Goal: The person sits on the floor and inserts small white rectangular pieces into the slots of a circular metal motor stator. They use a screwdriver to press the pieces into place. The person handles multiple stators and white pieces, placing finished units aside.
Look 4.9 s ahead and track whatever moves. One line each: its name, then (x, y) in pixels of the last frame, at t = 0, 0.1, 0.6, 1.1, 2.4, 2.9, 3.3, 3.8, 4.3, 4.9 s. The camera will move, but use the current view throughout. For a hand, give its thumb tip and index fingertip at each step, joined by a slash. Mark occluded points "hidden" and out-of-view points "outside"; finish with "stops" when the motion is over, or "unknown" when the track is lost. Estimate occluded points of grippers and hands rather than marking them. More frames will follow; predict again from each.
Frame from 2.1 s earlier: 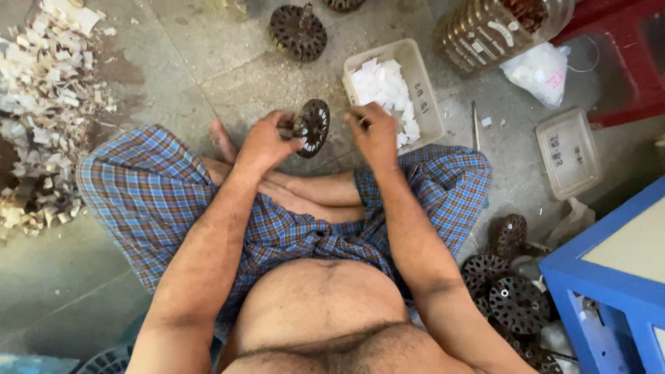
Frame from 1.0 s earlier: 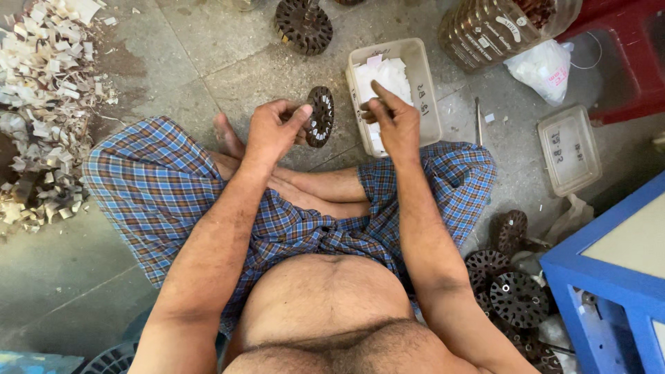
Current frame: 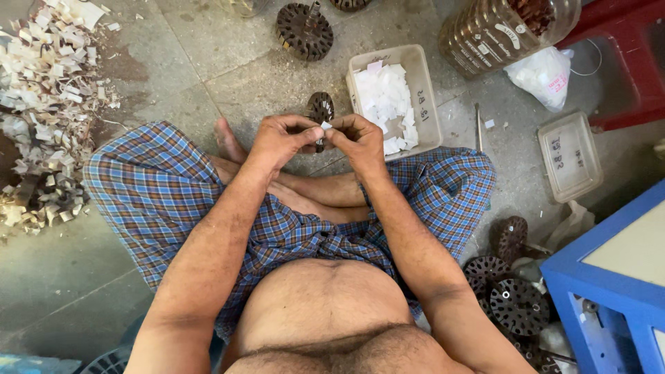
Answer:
small white insulation piece: (325, 126) (324, 127) (316, 134) (310, 124) hidden hidden hidden hidden hidden hidden
small white insulation piece: hidden hidden hidden hidden hidden hidden (382, 107) (324, 119) (315, 135) (308, 125)
left hand: (319, 130)/(319, 126) (319, 132)/(319, 126) (312, 129)/(305, 128) (307, 134)/(298, 119) (308, 128)/(300, 111) (311, 131)/(302, 113) (310, 124)/(301, 107) (320, 124)/(317, 118) (311, 127)/(307, 125) (306, 137)/(295, 120)
right hand: (329, 130)/(331, 125) (329, 132)/(331, 128) (319, 144)/(319, 127) (317, 126)/(316, 117) (368, 116)/(375, 104) (377, 108)/(382, 110) (382, 108)/(387, 101) (331, 119)/(332, 114) (320, 143)/(318, 124) (315, 130)/(314, 121)

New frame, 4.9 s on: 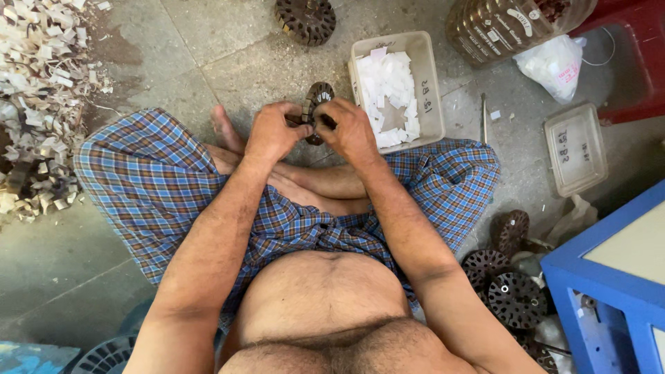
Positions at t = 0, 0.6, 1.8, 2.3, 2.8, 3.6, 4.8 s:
small white insulation piece: hidden hidden hidden (331, 118) (324, 122) (314, 123) hidden
left hand: (310, 131)/(300, 112) (311, 131)/(301, 113) (313, 126)/(306, 103) (320, 113)/(326, 114) (321, 124)/(319, 117) (308, 136)/(298, 114) (309, 130)/(297, 113)
right hand: (319, 123)/(319, 114) (324, 119)/(324, 112) (385, 103)/(389, 98) (335, 120)/(337, 109) (327, 123)/(329, 118) (320, 125)/(321, 115) (317, 120)/(319, 114)

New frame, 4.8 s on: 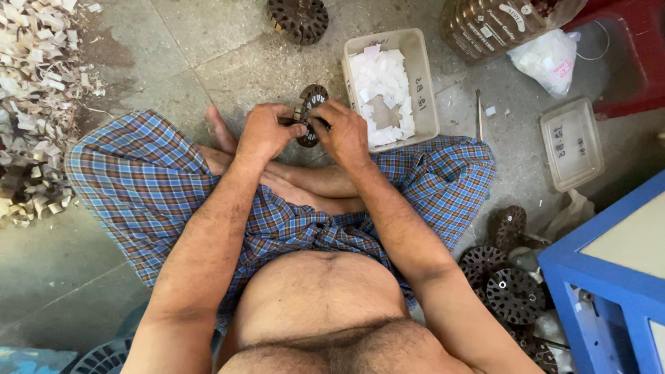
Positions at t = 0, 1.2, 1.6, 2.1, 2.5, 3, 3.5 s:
metal stator with white slot liners: (310, 114) (320, 124) (310, 143) (311, 128) outside outside outside
plastic tub of white pieces: (390, 88) (390, 88) (390, 88) (390, 88) (390, 88) (390, 88) (354, 107)
left hand: (303, 130)/(291, 114) (305, 131)/(305, 119) (283, 134)/(296, 125) (280, 123)/(297, 94) (306, 99)/(303, 71) (323, 112)/(321, 90) (311, 106)/(295, 85)
right hand: (311, 120)/(312, 114) (351, 99)/(352, 88) (332, 109)/(337, 88) (326, 126)/(324, 116) outside outside (374, 78)/(387, 52)

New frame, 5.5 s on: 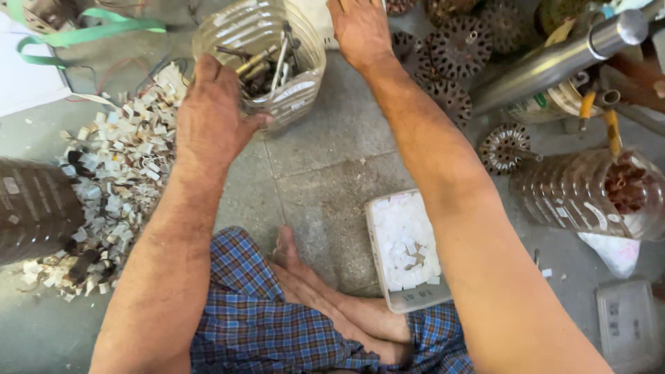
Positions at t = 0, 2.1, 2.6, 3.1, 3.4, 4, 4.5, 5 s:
plastic tub of white pieces: (412, 249) (412, 249) (412, 249) (387, 232) (448, 225) (442, 218) stops
clear ribbed plastic jar of tools: (262, 62) (282, 24) hidden hidden hidden hidden hidden hidden
blue-handled screwdriver: (532, 308) (532, 308) (532, 308) (532, 308) (532, 308) (532, 308) (512, 305) (514, 297)
left hand: (269, 121)/(231, 77) (276, 93)/(247, 61) unknown

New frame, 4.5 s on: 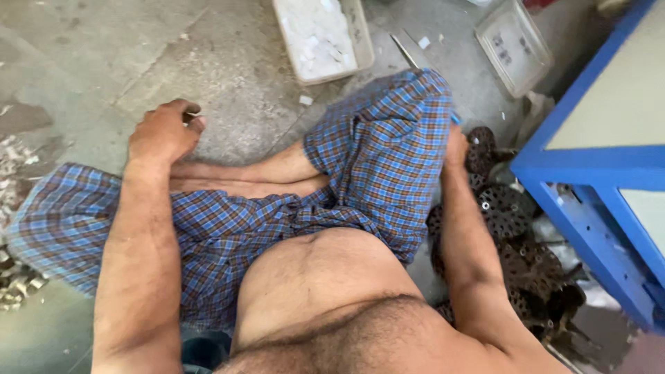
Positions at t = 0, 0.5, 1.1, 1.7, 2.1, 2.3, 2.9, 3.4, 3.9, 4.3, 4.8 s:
dark slotted metal stator: (503, 211) (503, 211) (503, 211) (503, 211) (503, 211) (503, 211) (503, 211) (503, 211) (503, 211) (503, 211) (565, 215)
plastic tub of white pieces: (322, 31) (322, 31) (322, 31) (322, 31) (322, 31) (322, 31) (322, 31) (322, 31) (364, 16) (346, 18) (346, 18)
green and white sack scrap: hidden (259, 35) (167, 4) outside outside (126, 33) outside outside stops
blue-handled screwdriver: (420, 71) (452, 79) stops
left hand: (202, 122)/(193, 109) (136, 82)/(121, 67) (43, 36)/(8, 9) outside outside outside outside outside/(3, 19) (193, 31)/(189, 35) (345, 99)/(338, 94) (343, 120)/(337, 106)
right hand: (436, 125)/(442, 125) (303, 62)/(316, 19) (205, 46)/(197, 9) (161, 5)/outside (77, 16)/outside (158, 62)/(155, 38) outside (151, 65)/(134, 26) (360, 59)/(379, 29) (530, 183)/(546, 170) (561, 211)/(563, 212)

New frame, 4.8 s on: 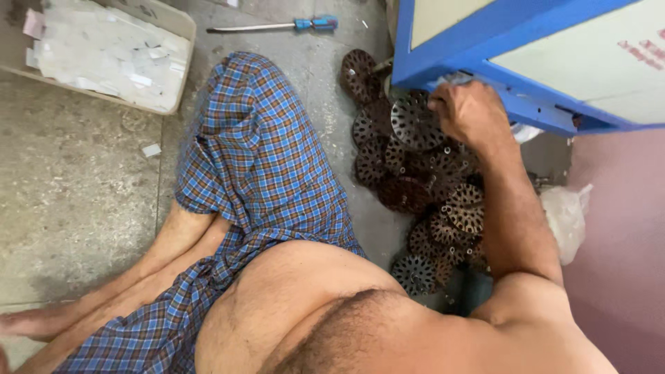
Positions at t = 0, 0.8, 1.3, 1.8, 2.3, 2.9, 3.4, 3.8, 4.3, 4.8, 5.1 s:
dark slotted metal stator: (418, 122) (27, 238) (7, 215) outside (15, 213) (8, 216) (13, 212) (13, 216) (4, 226) (11, 219) (9, 222)
small white insulation piece: hidden hidden (77, 74) (28, 233) (53, 224) (36, 238) (16, 225) outside (2, 222) (6, 221) outside
left hand: (113, 217)/(96, 206) (26, 252)/(2, 257) (3, 223)/(10, 243) (6, 240)/(35, 232) (55, 229)/(55, 225) (33, 237)/(28, 238) (42, 235)/(4, 237) (43, 237)/(13, 233) (37, 235)/(10, 227) (36, 235)/(10, 226) (34, 234)/outside
right hand: (428, 100)/(433, 97) (52, 78)/(31, 54) (81, 82)/(76, 67) (32, 230)/(25, 225) (58, 221)/(51, 216) (52, 242)/(18, 235) (29, 224)/(13, 215) (6, 224)/outside (9, 228)/outside (20, 166)/(7, 157) (108, 85)/(98, 66)

